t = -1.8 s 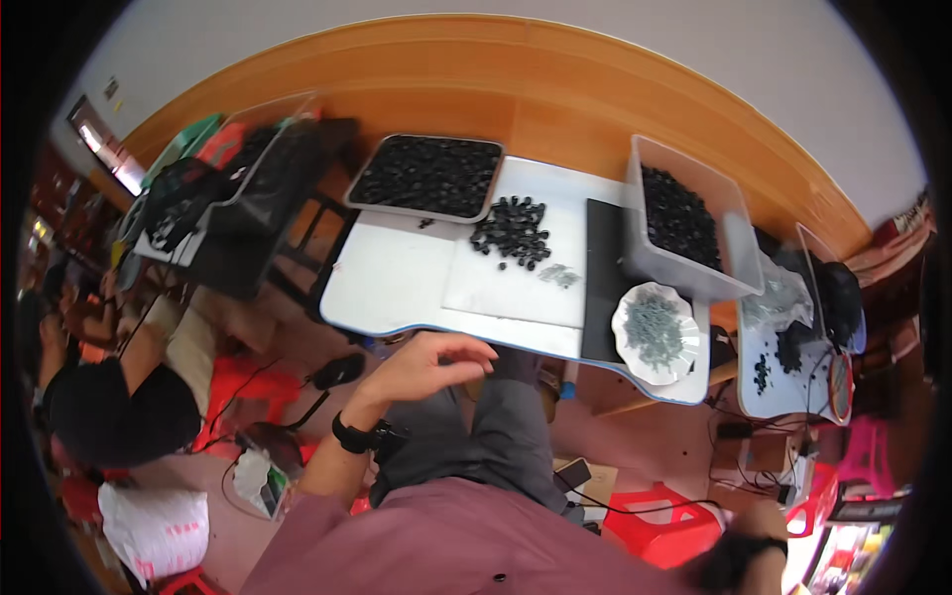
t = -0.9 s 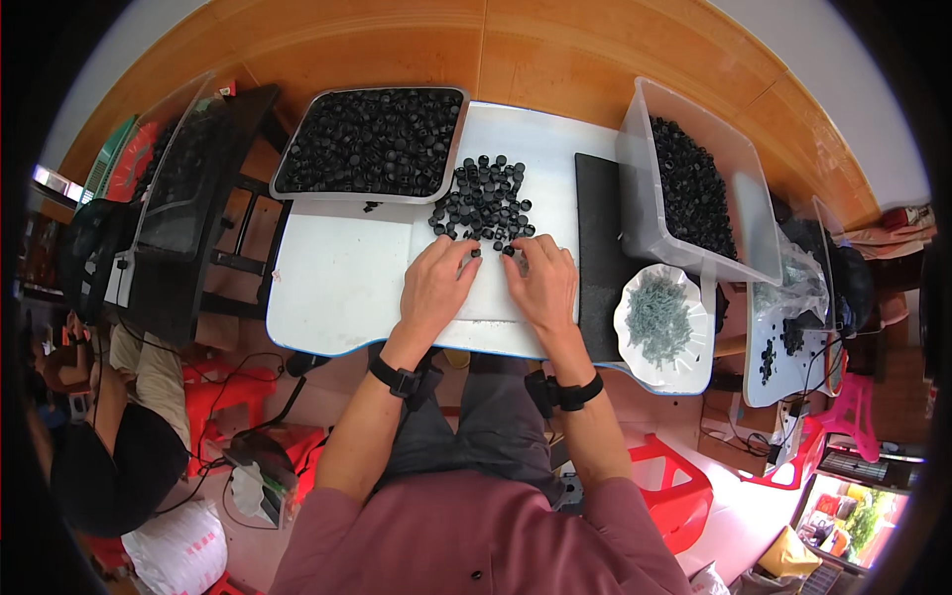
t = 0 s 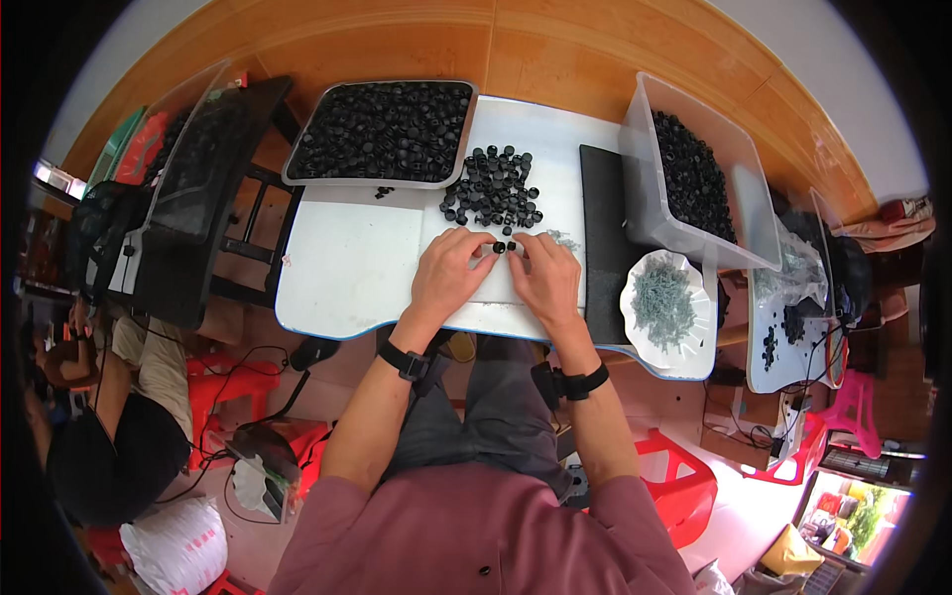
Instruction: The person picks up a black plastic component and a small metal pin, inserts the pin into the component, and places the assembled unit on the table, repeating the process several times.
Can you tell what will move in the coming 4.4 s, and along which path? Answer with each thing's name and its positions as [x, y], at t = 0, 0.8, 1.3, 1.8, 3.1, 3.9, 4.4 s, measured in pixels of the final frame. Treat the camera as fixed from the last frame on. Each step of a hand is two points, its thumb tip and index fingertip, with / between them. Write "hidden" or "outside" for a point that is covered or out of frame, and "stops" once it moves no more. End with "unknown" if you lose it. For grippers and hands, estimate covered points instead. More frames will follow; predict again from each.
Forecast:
small black plastic insert: [512, 245] [501, 251] [495, 255] [492, 249] [498, 250] stops
right hand: [513, 255]/[517, 240] [547, 241]/[548, 232] [546, 252]/[547, 249] [534, 254]/[539, 249] [517, 257]/[517, 250] stops

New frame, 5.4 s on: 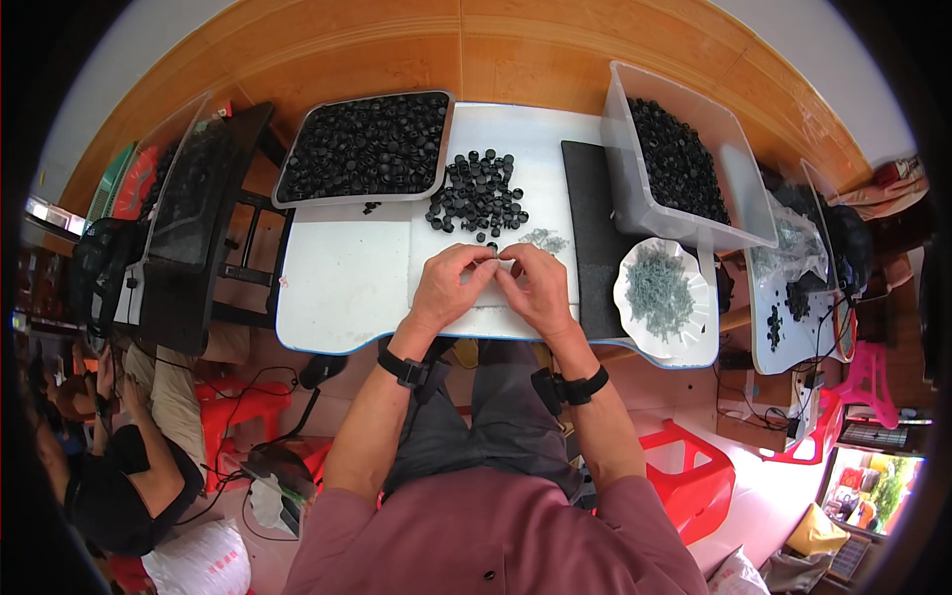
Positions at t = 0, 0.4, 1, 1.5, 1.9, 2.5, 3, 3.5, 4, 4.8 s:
small black plastic insert: [495, 257] [495, 260] [497, 253] [516, 243] [503, 249] [498, 252] stops
right hand: [498, 270]/[504, 257] [499, 269]/[503, 256] [501, 264]/[502, 249] [515, 253]/[520, 241] [506, 258]/[510, 243] [503, 260]/[504, 247] [502, 259]/[501, 248] stops

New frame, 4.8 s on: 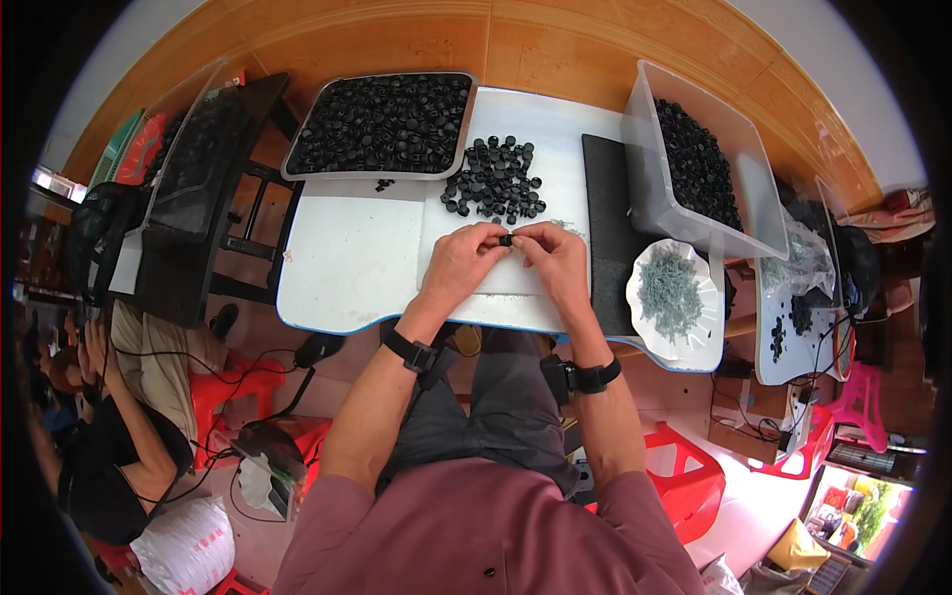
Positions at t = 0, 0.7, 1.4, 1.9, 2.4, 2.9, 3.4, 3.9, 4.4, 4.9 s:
left hand: [505, 250]/[501, 230] [504, 250]/[501, 230] [503, 253]/[500, 231] [503, 253]/[502, 236] [503, 253]/[502, 235] [503, 257]/[502, 239] [500, 252]/[501, 239] [505, 249]/[503, 238] [388, 131]/[382, 113] [458, 221]/[457, 206]
right hand: [516, 240]/[514, 236] [517, 245]/[513, 236] [517, 248]/[510, 240] [517, 246]/[511, 240] [513, 247]/[509, 241] [512, 249]/[510, 241] [510, 249]/[506, 241] [520, 243]/[518, 240] [530, 235]/[532, 231] [531, 235]/[533, 229]

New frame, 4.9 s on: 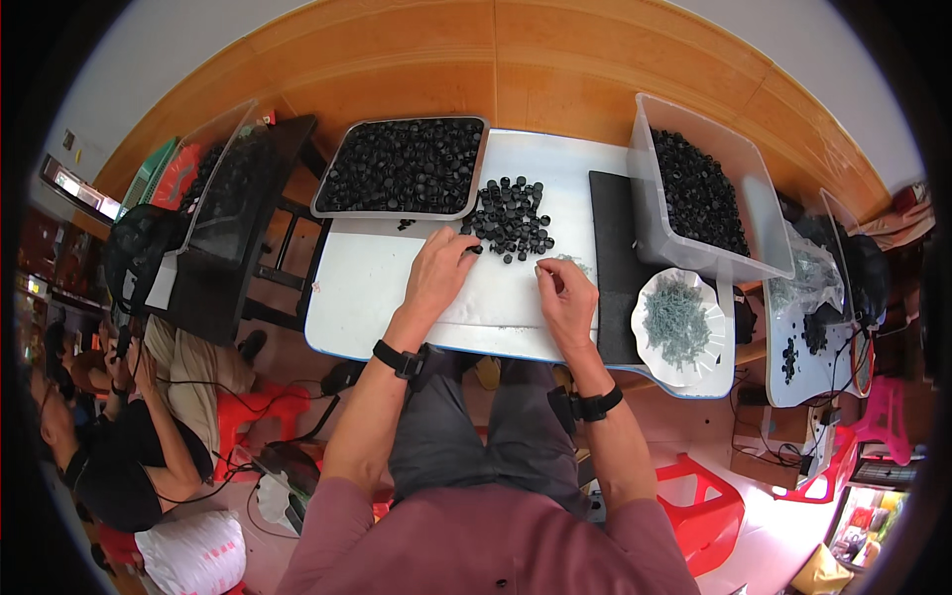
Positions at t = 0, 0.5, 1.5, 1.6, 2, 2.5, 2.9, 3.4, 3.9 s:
small black plastic insert: hidden [487, 248] [507, 276] [507, 275] [509, 276] [506, 277] [504, 275] [503, 272] [511, 278]
left hand: [475, 259]/[474, 244] [492, 254]/[491, 241] [510, 286]/[506, 270] [510, 286]/[506, 270] [510, 284]/[505, 271] [508, 284]/[503, 271] [506, 283]/[502, 271] [504, 280]/[499, 265] [504, 281]/[502, 274]
right hand: [542, 270]/[544, 265] [549, 269]/[551, 264] [547, 267]/[547, 264] [544, 266]/[544, 261] [518, 272]/[517, 265] [514, 279]/[514, 269] [520, 280]/[514, 272] [522, 282]/[519, 270] [513, 283]/[511, 268]

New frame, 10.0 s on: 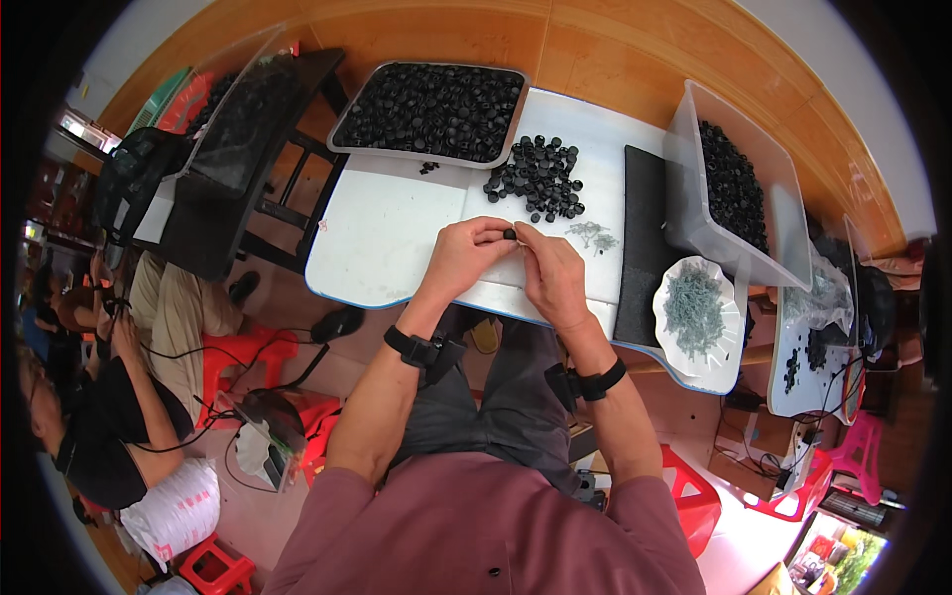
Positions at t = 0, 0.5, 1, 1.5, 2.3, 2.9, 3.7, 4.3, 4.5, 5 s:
small black plastic insert: hidden hidden hidden hidden hidden [507, 211] [520, 220] stops
left hand: [512, 242]/[510, 228] [509, 246]/[509, 230] [512, 252]/[513, 236] [514, 252]/[513, 240] [490, 181]/[488, 160] [507, 220]/[504, 205] [518, 229]/[520, 217] stops
right hand: [531, 251]/[521, 227] [527, 243]/[527, 233] [523, 245]/[523, 239] [536, 243]/[536, 237] [560, 231]/[563, 226] [574, 232]/[576, 228] [574, 232]/[572, 233] [538, 226]/[537, 220] stops

